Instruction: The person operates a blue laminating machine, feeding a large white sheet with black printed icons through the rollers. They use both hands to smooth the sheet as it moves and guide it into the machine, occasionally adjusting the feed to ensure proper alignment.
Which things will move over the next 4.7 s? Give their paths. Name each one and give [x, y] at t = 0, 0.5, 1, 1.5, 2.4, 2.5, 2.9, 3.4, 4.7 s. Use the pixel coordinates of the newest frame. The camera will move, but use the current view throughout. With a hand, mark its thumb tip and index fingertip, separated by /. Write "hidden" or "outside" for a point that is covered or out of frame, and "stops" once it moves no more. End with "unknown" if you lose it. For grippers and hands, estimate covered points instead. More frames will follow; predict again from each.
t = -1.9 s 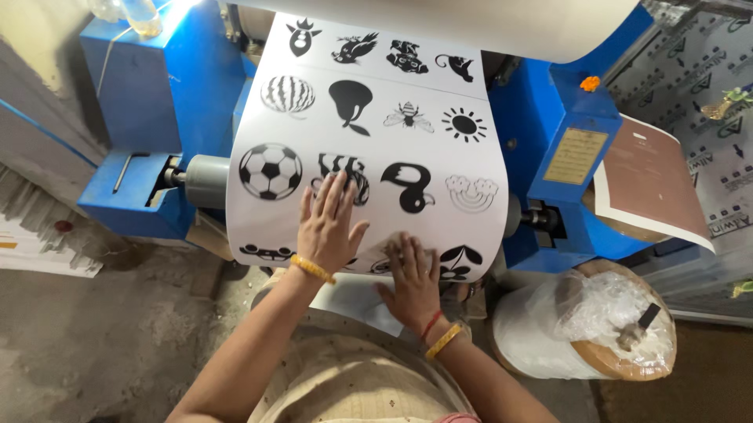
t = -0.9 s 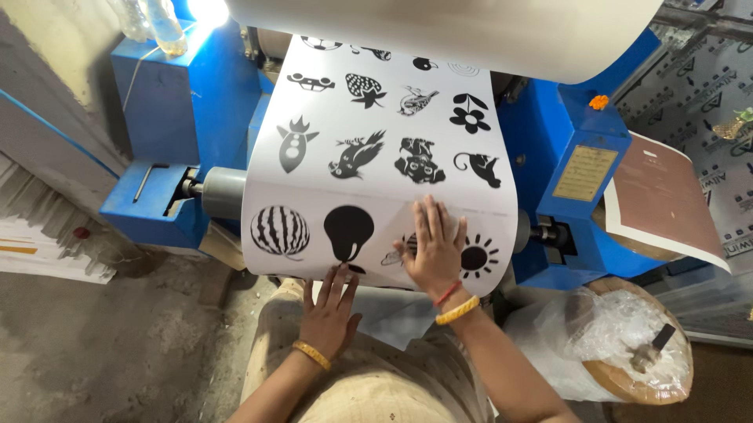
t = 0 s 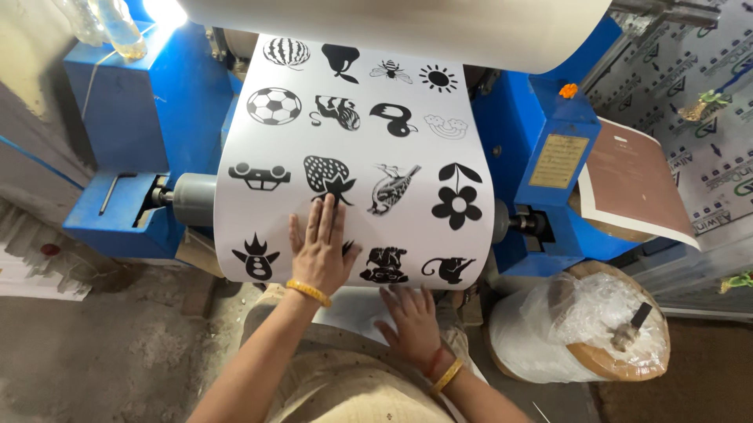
left hand: [360, 244]/[339, 202] [346, 314]/[334, 268] [349, 252]/[337, 216] [362, 244]/[343, 200] [351, 281]/[340, 247] [351, 256]/[338, 219] [359, 237]/[338, 194] [347, 307]/[334, 265] [346, 294]/[332, 250]
right hand: [377, 322]/[385, 288] [375, 205]/[397, 169] [373, 278]/[395, 234] [378, 306]/[392, 268] [370, 269]/[389, 226] [370, 285]/[387, 241] [374, 323]/[382, 283] [379, 225]/[398, 188] [382, 242]/[402, 201]

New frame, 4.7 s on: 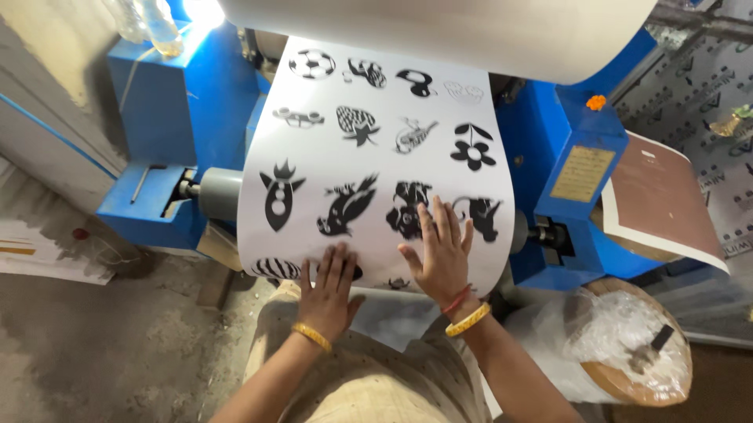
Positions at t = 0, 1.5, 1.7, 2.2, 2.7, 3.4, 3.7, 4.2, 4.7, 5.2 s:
left hand: [362, 297]/[351, 253] [359, 297]/[347, 253] [353, 317]/[344, 273] [373, 243]/[359, 203] [369, 269]/[356, 227] [367, 296]/[358, 259] [383, 214]/[365, 171] [379, 264]/[362, 220] [366, 306]/[356, 269] [383, 224]/[367, 181]
right hand: [400, 247]/[422, 208] [397, 247]/[420, 209] [393, 224]/[415, 190] [390, 296]/[406, 257] [392, 292]/[411, 256] [387, 258]/[418, 217] [386, 302]/[410, 259] [399, 250]/[426, 211] [387, 244]/[417, 203] [384, 317]/[404, 275]

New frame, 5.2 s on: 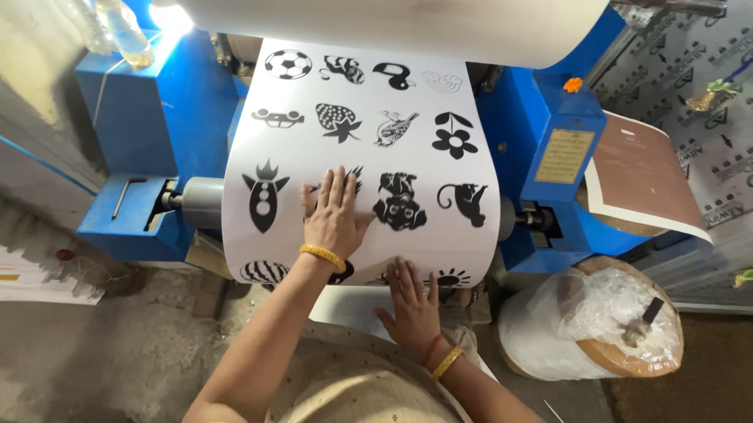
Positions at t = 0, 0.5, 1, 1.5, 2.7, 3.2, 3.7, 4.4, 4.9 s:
left hand: [368, 217]/[349, 175] [364, 288]/[350, 245] [353, 281]/[345, 243] [373, 232]/[355, 190] [367, 237]/[349, 197] [363, 284]/[352, 240] [356, 314]/[350, 278] [370, 257]/[355, 214] [358, 319]/[349, 277]
right hand: [376, 310]/[393, 267] [376, 223]/[402, 179] [372, 253]/[399, 212] [378, 318]/[391, 277] [376, 314]/[394, 270] [391, 263]/[402, 225] [379, 247]/[401, 206] [384, 307]/[398, 265] [376, 214]/[402, 172]

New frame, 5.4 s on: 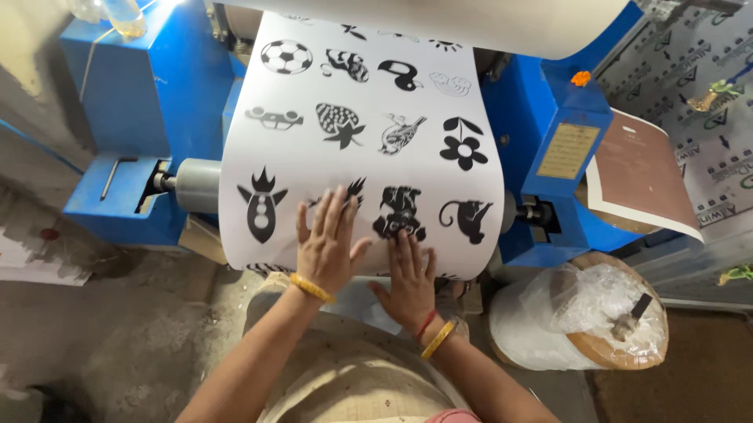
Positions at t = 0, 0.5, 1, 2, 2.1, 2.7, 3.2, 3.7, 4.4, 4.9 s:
left hand: [367, 237]/[351, 199] [366, 269]/[347, 224] [348, 318]/[342, 277] [361, 286]/[351, 243] [357, 296]/[350, 254] [357, 268]/[354, 235] [360, 260]/[352, 218] [348, 316]/[346, 279] [368, 226]/[354, 186] [354, 295]/[349, 254]
right hand: [371, 282]/[395, 238] [378, 302]/[394, 261] [372, 221]/[399, 177] [386, 246]/[408, 205] [380, 217]/[404, 174] [370, 263]/[390, 220] [376, 308]/[390, 267] [373, 228]/[396, 187] [377, 318]/[388, 277] [380, 198]/[402, 156]

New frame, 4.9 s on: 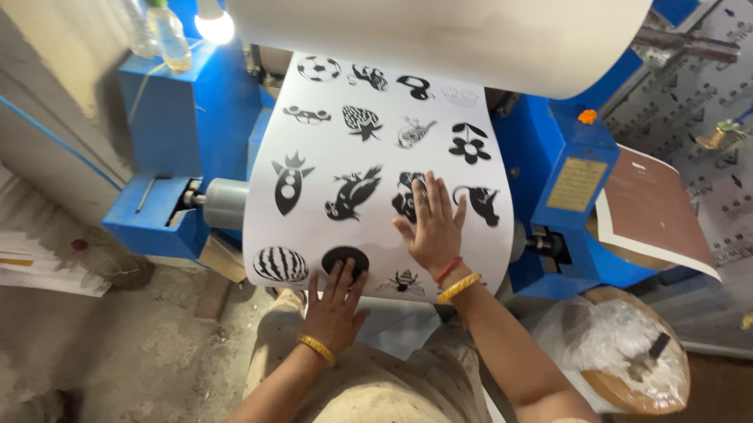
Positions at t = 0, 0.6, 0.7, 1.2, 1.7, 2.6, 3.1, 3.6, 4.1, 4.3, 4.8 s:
left hand: [365, 313]/[362, 272] [368, 272]/[363, 239] [374, 259]/[365, 222] [368, 290]/[364, 249] [358, 336]/[357, 295] [377, 260]/[369, 221] [352, 325]/[358, 286] [360, 293]/[365, 269] [367, 256]/[360, 218] [363, 282]/[360, 247] [351, 319]/[351, 284]
right hand: [395, 219]/[417, 181] [380, 279]/[404, 238] [380, 297]/[401, 256] [395, 297]/[416, 258] [386, 236]/[409, 197] [382, 334]/[392, 296] [384, 221]/[406, 182] [382, 275]/[399, 238] [386, 331]/[394, 295] [394, 305]/[408, 267] [395, 222]/[417, 190]

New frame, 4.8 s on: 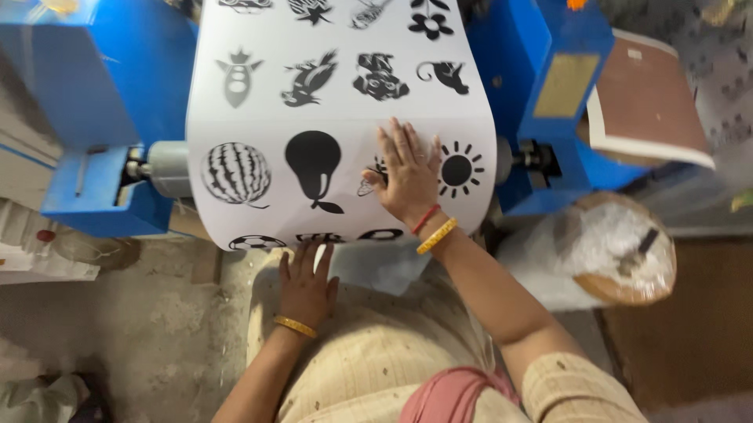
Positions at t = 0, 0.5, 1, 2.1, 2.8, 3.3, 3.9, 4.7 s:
white sheet roll with black printed icons: [341, 123] [334, 143] [330, 124] [343, 118] [335, 121] [337, 122] [335, 119] [337, 169]
left hand: [336, 279]/[329, 244] [332, 271]/[328, 243] [324, 203]/[305, 168] [332, 275]/[327, 243] [345, 174]/[327, 135] [347, 255]/[337, 214] [343, 283]/[338, 251] [351, 220]/[338, 179]
right hand: [364, 173]/[383, 132] [368, 260]/[376, 222] [371, 296]/[366, 262] [355, 176]/[375, 130] [366, 289]/[373, 247] [378, 236]/[391, 188] [365, 206]/[380, 161] [391, 293]/[385, 266]

